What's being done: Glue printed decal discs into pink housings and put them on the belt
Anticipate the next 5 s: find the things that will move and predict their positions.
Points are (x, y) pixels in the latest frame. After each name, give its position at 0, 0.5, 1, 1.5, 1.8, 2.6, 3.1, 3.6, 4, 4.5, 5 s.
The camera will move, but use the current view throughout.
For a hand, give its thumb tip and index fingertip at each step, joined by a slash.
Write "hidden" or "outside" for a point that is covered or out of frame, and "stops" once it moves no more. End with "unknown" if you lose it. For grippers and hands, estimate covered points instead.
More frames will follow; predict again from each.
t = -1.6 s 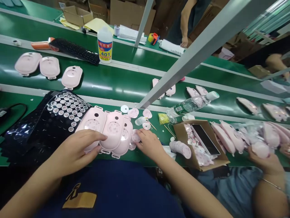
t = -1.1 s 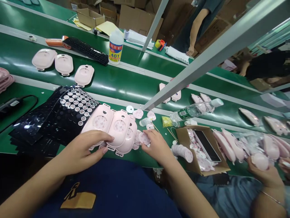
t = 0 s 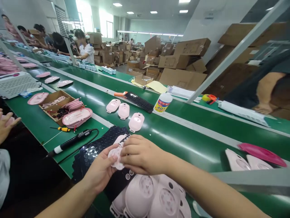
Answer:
stack of printed decal discs: (116, 157) (121, 148) (121, 145) (120, 144) (119, 145) (116, 141) (112, 143) (112, 144) (111, 143) (109, 136) (110, 137)
printed decal disc: hidden (140, 117) (141, 121) (142, 122) (144, 122) (146, 121) stops
left hand: (121, 155)/(118, 146) (122, 146)/(121, 139) (118, 143)/(120, 136) (117, 145)/(119, 137) (117, 145)/(118, 137) (116, 139)/(117, 134) (111, 139)/(110, 134) (109, 141)/(109, 135) (109, 140)/(109, 135) (109, 134)/(107, 130) (109, 137)/(107, 131)
right hand: (124, 166)/(118, 160) (139, 123)/(135, 124) (142, 128)/(140, 123) (153, 128)/(142, 123) (154, 128)/(144, 125) (123, 143)/(122, 143) (133, 113)/(134, 111) (137, 119)/(136, 114) (138, 120)/(136, 116) (117, 135)/(113, 134) (117, 138)/(115, 140)

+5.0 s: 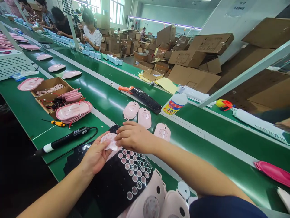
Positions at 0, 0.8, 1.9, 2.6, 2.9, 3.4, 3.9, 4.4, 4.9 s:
stack of printed decal discs: (110, 142) (105, 143) (103, 148) (102, 148) (99, 157) outside hidden outside outside
printed decal disc: hidden (135, 109) (138, 111) (140, 114) (141, 113) (144, 112) stops
left hand: (109, 141)/(108, 133) (103, 141)/(102, 133) (101, 146)/(99, 138) (100, 145)/(97, 138) (96, 155)/(96, 144) outside/(102, 214) unknown
right hand: (119, 147)/(116, 148) (134, 113)/(135, 109) (138, 115)/(140, 112) (139, 115)/(140, 110) (121, 125)/(115, 119) outside unknown

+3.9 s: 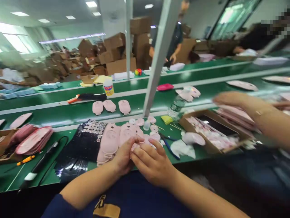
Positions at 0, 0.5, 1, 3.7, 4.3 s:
stack of printed decal discs: (136, 147) (158, 138) stops
left hand: (136, 136)/(142, 141) (122, 136)/(121, 135) (108, 139)/(104, 138) unknown
right hand: (138, 161)/(129, 158) (163, 146)/(158, 145) (160, 144)/(156, 143) (146, 153)/(141, 154) (149, 152)/(145, 153)

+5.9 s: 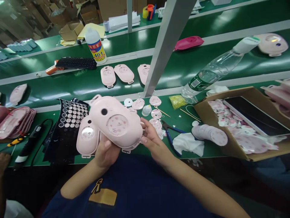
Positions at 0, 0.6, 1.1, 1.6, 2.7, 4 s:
pink plastic housing: (116, 122) (136, 127) (133, 133) (132, 133) (127, 129) (120, 129)
small clear glue bottle: (146, 110) (146, 110) (146, 110) (146, 110) (146, 110) (153, 156)
left hand: (111, 140)/(112, 116) (109, 137)/(121, 121) (127, 142)/(125, 119) (126, 144)/(122, 120) (121, 137)/(121, 123) (114, 141)/(113, 125)
right hand: (139, 137)/(136, 120) (141, 126)/(143, 99) (141, 138)/(137, 111) (135, 143)/(137, 113) (130, 138)/(132, 115) (151, 158)/(145, 148)

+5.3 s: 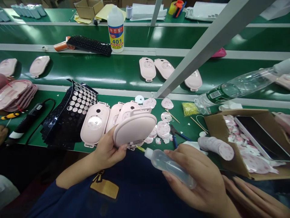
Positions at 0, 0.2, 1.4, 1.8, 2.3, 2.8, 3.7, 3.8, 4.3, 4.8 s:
pink plastic housing: (134, 129) (134, 128) (118, 122) (118, 123) hidden hidden (148, 137) (149, 137) (147, 138) (145, 138)
small clear glue bottle: (169, 167) (171, 167) (184, 118) (153, 109) (151, 110) (151, 110) hidden hidden hidden hidden
small white cat charm: hidden hidden hidden hidden hidden (242, 125) (148, 141) stops
left hand: (125, 145)/(129, 123) (124, 144)/(127, 123) (114, 122)/(111, 115) (118, 124)/(114, 114) unknown
right hand: (168, 167)/(164, 157) (167, 166)/(163, 156) (179, 124)/(175, 114) (153, 115)/(157, 103) (263, 141)/(249, 134) (243, 128)/(236, 127) (152, 148)/(147, 146) (152, 147)/(148, 145) (152, 145)/(148, 145) (149, 143)/(147, 142)

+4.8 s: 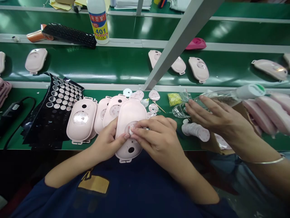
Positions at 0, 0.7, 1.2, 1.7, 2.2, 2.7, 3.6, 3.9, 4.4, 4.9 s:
pink plastic housing: (131, 128) (131, 126) (132, 125) (130, 124) (128, 122) (130, 122) (132, 122) (132, 122) (132, 118) (133, 118)
left hand: (130, 131)/(130, 119) (128, 130)/(129, 116) (130, 131)/(130, 116) (128, 132)/(128, 117) (120, 131)/(121, 113) (124, 131)/(125, 114) (128, 138)/(128, 113) (129, 138)/(128, 113) (127, 138)/(124, 114) (130, 136)/(126, 117)
right hand: (134, 132)/(131, 132) (134, 133)/(131, 132) (135, 134)/(131, 133) (135, 135)/(131, 131) (137, 135)/(146, 102) (138, 129)/(143, 103) (142, 127)/(143, 103) (141, 127)/(142, 103) (137, 136)/(153, 108) (136, 138)/(156, 110)

